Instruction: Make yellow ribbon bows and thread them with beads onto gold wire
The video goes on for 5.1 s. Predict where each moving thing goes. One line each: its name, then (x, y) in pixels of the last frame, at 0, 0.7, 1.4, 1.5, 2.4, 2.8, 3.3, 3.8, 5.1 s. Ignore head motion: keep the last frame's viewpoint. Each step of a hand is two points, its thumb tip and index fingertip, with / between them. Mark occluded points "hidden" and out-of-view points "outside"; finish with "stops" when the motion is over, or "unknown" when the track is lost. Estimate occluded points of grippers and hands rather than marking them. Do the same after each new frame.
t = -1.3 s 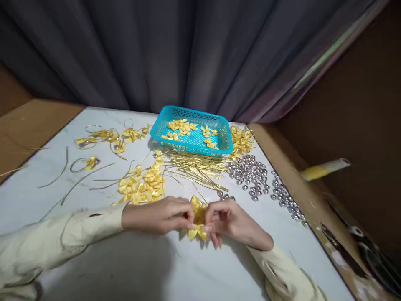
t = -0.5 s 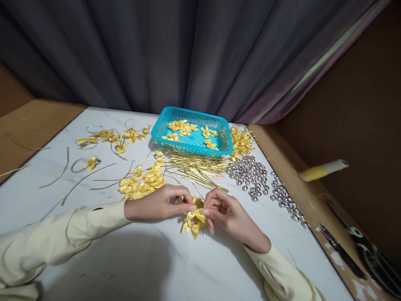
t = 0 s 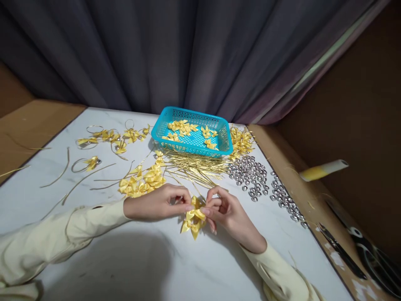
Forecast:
yellow ribbon bow: hidden hidden (186, 194) (188, 204) (194, 217) (193, 226) (193, 231) (193, 227) (193, 227)
left hand: (194, 207)/(189, 212) (159, 155)/(157, 156) (179, 189)/(177, 193) (185, 203)/(182, 210) (190, 210)/(187, 212) (192, 222)/(187, 227) (190, 221)/(181, 226) (190, 219)/(182, 223) (189, 222)/(181, 229)
right hand: (200, 209)/(210, 204) (212, 189)/(215, 192) (195, 212)/(190, 200) (193, 220)/(182, 209) (199, 219)/(204, 216) (196, 230)/(206, 231) (193, 230)/(207, 228) (193, 226)/(206, 227) (195, 225)/(202, 229)

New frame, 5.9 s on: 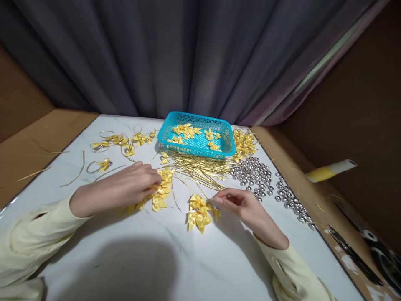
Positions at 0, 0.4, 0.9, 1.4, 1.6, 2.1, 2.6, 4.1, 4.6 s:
yellow ribbon bow: hidden (163, 190) (174, 209) (178, 227) (178, 229) (182, 236) (184, 234) (188, 224) (188, 224)
left hand: (158, 188)/(157, 193) (157, 190)/(160, 199) (174, 213)/(169, 220) (180, 219)/(182, 231) (180, 221)/(179, 229) (184, 233)/(186, 236) (184, 232)/(178, 236) (188, 216)/(180, 221) (188, 219)/(180, 222)
right hand: (214, 198)/(214, 204) (209, 200)/(210, 206) (184, 211)/(177, 209) (183, 225)/(193, 224) (185, 229)/(192, 226) (186, 237)/(197, 236) (186, 232)/(200, 234) (193, 225)/(202, 224) (189, 223)/(201, 223)

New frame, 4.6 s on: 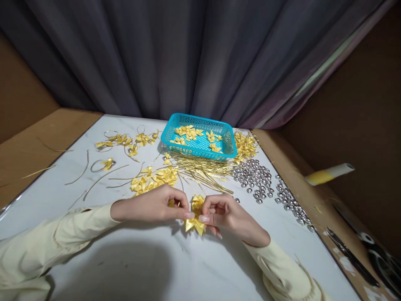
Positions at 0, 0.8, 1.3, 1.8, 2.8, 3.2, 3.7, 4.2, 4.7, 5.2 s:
yellow ribbon bow: hidden (172, 202) (173, 205) (177, 208) (188, 227) (188, 232) (190, 231) (190, 232) (189, 233) (191, 230)
left hand: (194, 218)/(185, 221) (168, 199)/(172, 200) (175, 196)/(166, 201) (172, 205)/(171, 211) (185, 220)/(184, 229) (187, 233)/(184, 234) (187, 227)/(186, 236) (185, 225)/(184, 236) (179, 220)/(176, 232) (192, 219)/(181, 227)
right hand: (196, 221)/(206, 222) (201, 211)/(205, 214) (192, 216)/(190, 205) (187, 220)/(183, 210) (191, 230)/(199, 224) (192, 240)/(202, 235) (192, 241)/(201, 236) (192, 252)/(203, 241) (192, 236)/(202, 234) (195, 232)/(204, 224)

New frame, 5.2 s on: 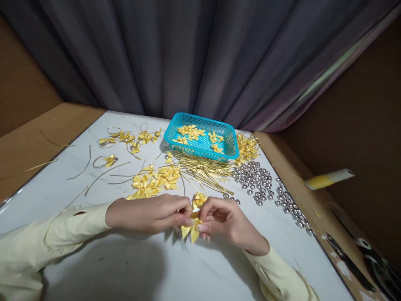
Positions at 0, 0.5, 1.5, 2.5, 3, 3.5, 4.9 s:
yellow ribbon bow: (191, 229) (192, 230) (192, 219) (193, 220) (193, 224) (195, 225) hidden
left hand: (192, 218)/(181, 225) (193, 218)/(180, 225) (192, 209)/(184, 213) (188, 211)/(183, 220) (189, 218)/(186, 226) (190, 223)/(188, 228) (110, 201)/(127, 189)
right hand: (195, 232)/(204, 224) (199, 232)/(207, 226) (196, 217)/(207, 219) (195, 221)/(205, 223) (195, 227)/(206, 229) (195, 230)/(206, 231) (140, 205)/(138, 212)

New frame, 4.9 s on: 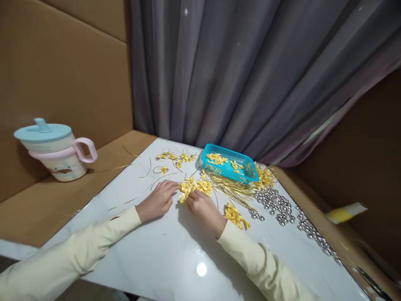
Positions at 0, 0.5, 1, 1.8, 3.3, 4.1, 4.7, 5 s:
yellow ribbon bow: (185, 196) (194, 207) (195, 231) (196, 241) (195, 236) (199, 241) (200, 241) (225, 220)
left hand: (170, 196)/(181, 190) (195, 209)/(192, 220) (197, 230)/(194, 223) (194, 238)/(188, 242) (192, 225)/(186, 231) (194, 230)/(188, 238) (196, 234)/(193, 242) (194, 212)/(194, 218)
right hand: (190, 203)/(187, 209) (201, 221)/(194, 213) (204, 231)/(200, 233) (199, 243)/(206, 242) (200, 237)/(204, 234) (204, 241)/(209, 239) (200, 247)/(209, 243) (229, 221)/(234, 217)

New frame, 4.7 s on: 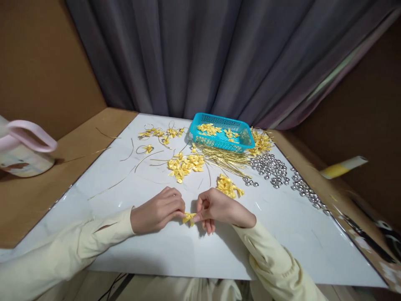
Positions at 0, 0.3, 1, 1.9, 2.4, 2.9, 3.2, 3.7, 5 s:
yellow ribbon bow: (189, 218) (217, 193) hidden hidden hidden hidden hidden hidden hidden
yellow ribbon bow: hidden hidden (179, 176) (178, 196) (180, 196) (180, 201) (178, 206) (180, 213) (180, 216)
left hand: (184, 212)/(183, 219) (181, 191)/(183, 195) (166, 170)/(168, 176) (179, 191)/(175, 200) (176, 189)/(176, 202) (175, 194)/(179, 196) (174, 197)/(178, 201) (178, 212)/(177, 212) (179, 214)/(173, 220)
right hand: (188, 225)/(200, 217) (221, 193)/(227, 188) (183, 179)/(180, 182) (177, 205)/(179, 190) (185, 189)/(184, 192) (184, 197)/(186, 199) (180, 205)/(185, 203) (183, 214)/(190, 215) (181, 218)/(189, 217)

